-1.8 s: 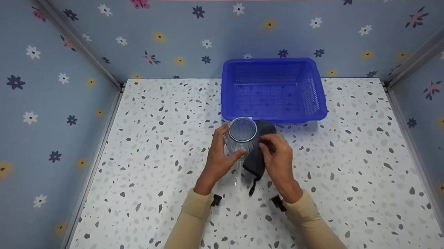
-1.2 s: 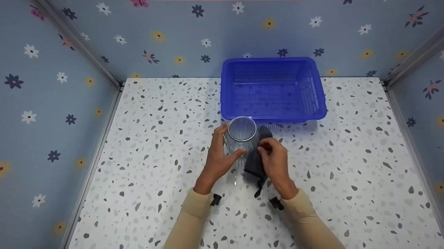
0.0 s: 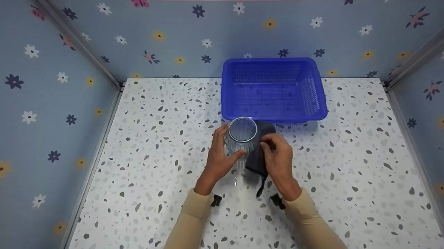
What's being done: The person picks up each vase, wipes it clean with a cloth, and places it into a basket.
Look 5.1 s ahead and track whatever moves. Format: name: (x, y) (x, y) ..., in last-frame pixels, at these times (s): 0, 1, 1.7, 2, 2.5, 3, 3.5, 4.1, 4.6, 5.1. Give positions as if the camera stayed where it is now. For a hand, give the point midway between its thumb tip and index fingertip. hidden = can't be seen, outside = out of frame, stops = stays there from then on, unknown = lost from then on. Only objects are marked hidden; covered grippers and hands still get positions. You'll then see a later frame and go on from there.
right hand: (256, 137) (256, 139) (252, 146) (253, 143) (255, 134) (256, 134) (254, 144) (252, 145) (256, 135) (256, 135)

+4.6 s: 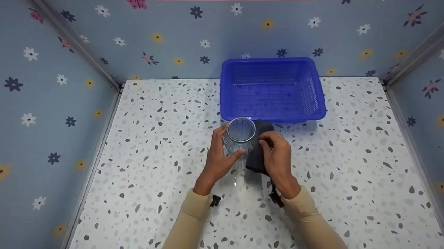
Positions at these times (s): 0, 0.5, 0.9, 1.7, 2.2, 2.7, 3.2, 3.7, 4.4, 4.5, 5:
right hand: (255, 136) (255, 135) (252, 144) (254, 141) (254, 134) (255, 135) (253, 144) (252, 145) (253, 134) stops

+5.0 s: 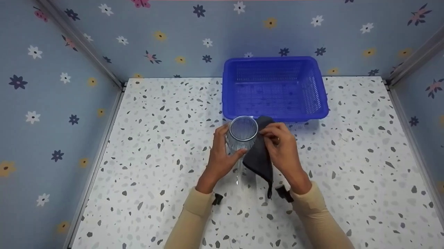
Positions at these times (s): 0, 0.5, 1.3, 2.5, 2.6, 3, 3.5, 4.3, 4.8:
dark gray cloth: (259, 152) (259, 152) (278, 159) (286, 162) stops
right hand: (257, 131) (257, 122) (280, 141) (294, 142) (294, 144) (296, 143) (298, 143) (307, 118) (307, 114)

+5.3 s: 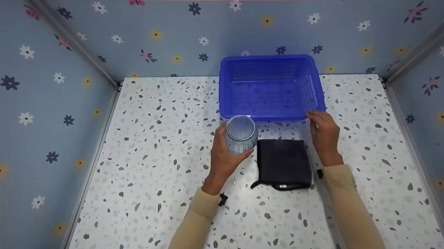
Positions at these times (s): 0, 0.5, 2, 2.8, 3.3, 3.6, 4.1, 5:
clear ribbed glass vase: (240, 135) (241, 133) (255, 84) (263, 89) (257, 95) (257, 96) (257, 100) (257, 103)
left hand: (235, 133) (235, 132) (247, 83) (263, 86) (265, 91) (267, 91) (269, 93) (270, 98)

